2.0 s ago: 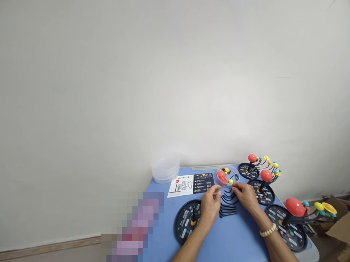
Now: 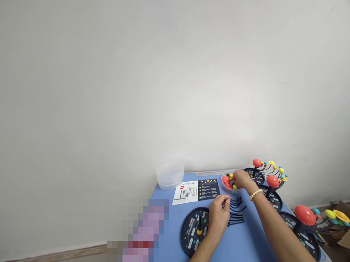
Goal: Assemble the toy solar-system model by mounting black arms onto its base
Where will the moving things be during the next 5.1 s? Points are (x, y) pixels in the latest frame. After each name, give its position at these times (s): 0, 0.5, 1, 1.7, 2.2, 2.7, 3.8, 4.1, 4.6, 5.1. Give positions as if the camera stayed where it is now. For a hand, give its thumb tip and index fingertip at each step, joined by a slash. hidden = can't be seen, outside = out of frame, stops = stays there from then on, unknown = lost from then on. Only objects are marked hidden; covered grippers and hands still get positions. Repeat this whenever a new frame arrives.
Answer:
short curved black arm: hidden hidden hidden (232, 190) (235, 196) (243, 195) (241, 197) (241, 197) (240, 197) (243, 197)
left hand: (227, 200)/(233, 200) (226, 200)/(232, 200) (226, 200)/(232, 200) (230, 196)/(231, 203) (232, 197)/(232, 206) (224, 197)/(228, 198) (225, 201)/(232, 201) (225, 202)/(232, 203) (225, 202)/(232, 203) (237, 212)/(239, 212)

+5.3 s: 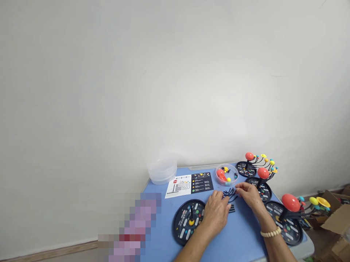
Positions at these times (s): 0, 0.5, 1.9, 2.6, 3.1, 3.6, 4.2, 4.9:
long curved black arm: (232, 201) (231, 200) (221, 199) (221, 199) hidden hidden hidden hidden
left hand: (229, 205)/(230, 204) (228, 205)/(230, 206) (217, 198)/(222, 202) (216, 199)/(222, 199) (216, 202)/(225, 197) (214, 201)/(222, 198) stops
right hand: (236, 188)/(235, 188) (235, 189)/(233, 189) (235, 191)/(231, 191) (235, 190)/(231, 191) (238, 189)/(232, 190) (243, 185)/(238, 183) (242, 188)/(235, 182) (240, 189)/(233, 183)

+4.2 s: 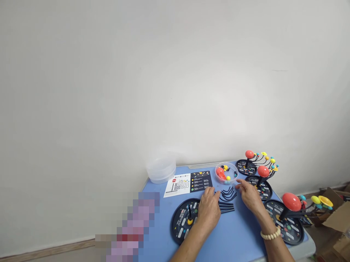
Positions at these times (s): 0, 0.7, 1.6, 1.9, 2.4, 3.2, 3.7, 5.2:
short curved black arm: (227, 189) (227, 189) (227, 189) (227, 189) (227, 189) (227, 189) (231, 187) (232, 184)
right hand: (242, 186)/(235, 181) (240, 187)/(233, 182) (241, 187)/(234, 181) (240, 188)/(233, 181) (239, 189)/(231, 181) (237, 185)/(232, 179) (232, 185)/(232, 180) (233, 183)/(235, 180)

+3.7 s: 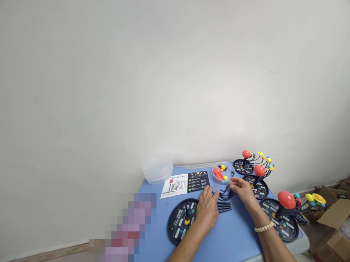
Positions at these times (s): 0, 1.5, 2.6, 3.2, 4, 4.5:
short curved black arm: (228, 186) (230, 184) (226, 186) (228, 182) (222, 192) (222, 192)
left hand: (211, 202)/(218, 192) (210, 197)/(218, 190) (221, 192)/(222, 199) (215, 187)/(219, 188) (216, 194)/(220, 193) (215, 193)/(219, 193)
right hand: (229, 184)/(229, 180) (230, 183)/(232, 180) (229, 184)/(229, 178) (227, 184)/(226, 183) (227, 192)/(224, 195) (228, 190)/(223, 192)

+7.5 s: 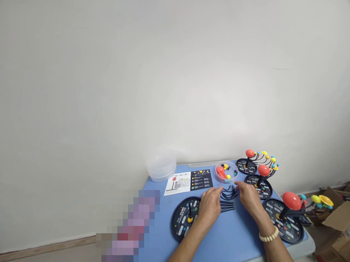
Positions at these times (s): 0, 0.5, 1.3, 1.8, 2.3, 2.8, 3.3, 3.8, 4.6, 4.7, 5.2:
left hand: (217, 194)/(225, 189) (218, 194)/(225, 189) (217, 194)/(223, 187) (217, 195)/(224, 189) (217, 195)/(224, 188) (225, 194)/(230, 190) (227, 190)/(228, 194) (223, 188)/(224, 188) (220, 188)/(223, 189) stops
right hand: (243, 188)/(234, 183) (243, 188)/(234, 183) (234, 187)/(230, 188) (230, 188)/(229, 194) unknown

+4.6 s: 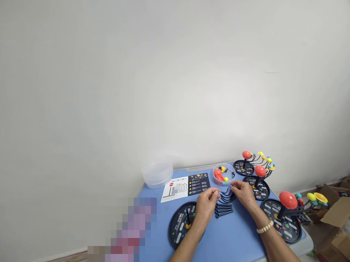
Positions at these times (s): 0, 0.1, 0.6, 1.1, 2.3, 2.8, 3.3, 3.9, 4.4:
right hand: (233, 187)/(230, 186) (233, 188)/(230, 186) (233, 188)/(229, 187) (233, 187)/(230, 188) (240, 177)/(236, 176) (233, 186)/(230, 188) (229, 192)/(228, 199) (229, 192)/(225, 198) (229, 193)/(225, 197)

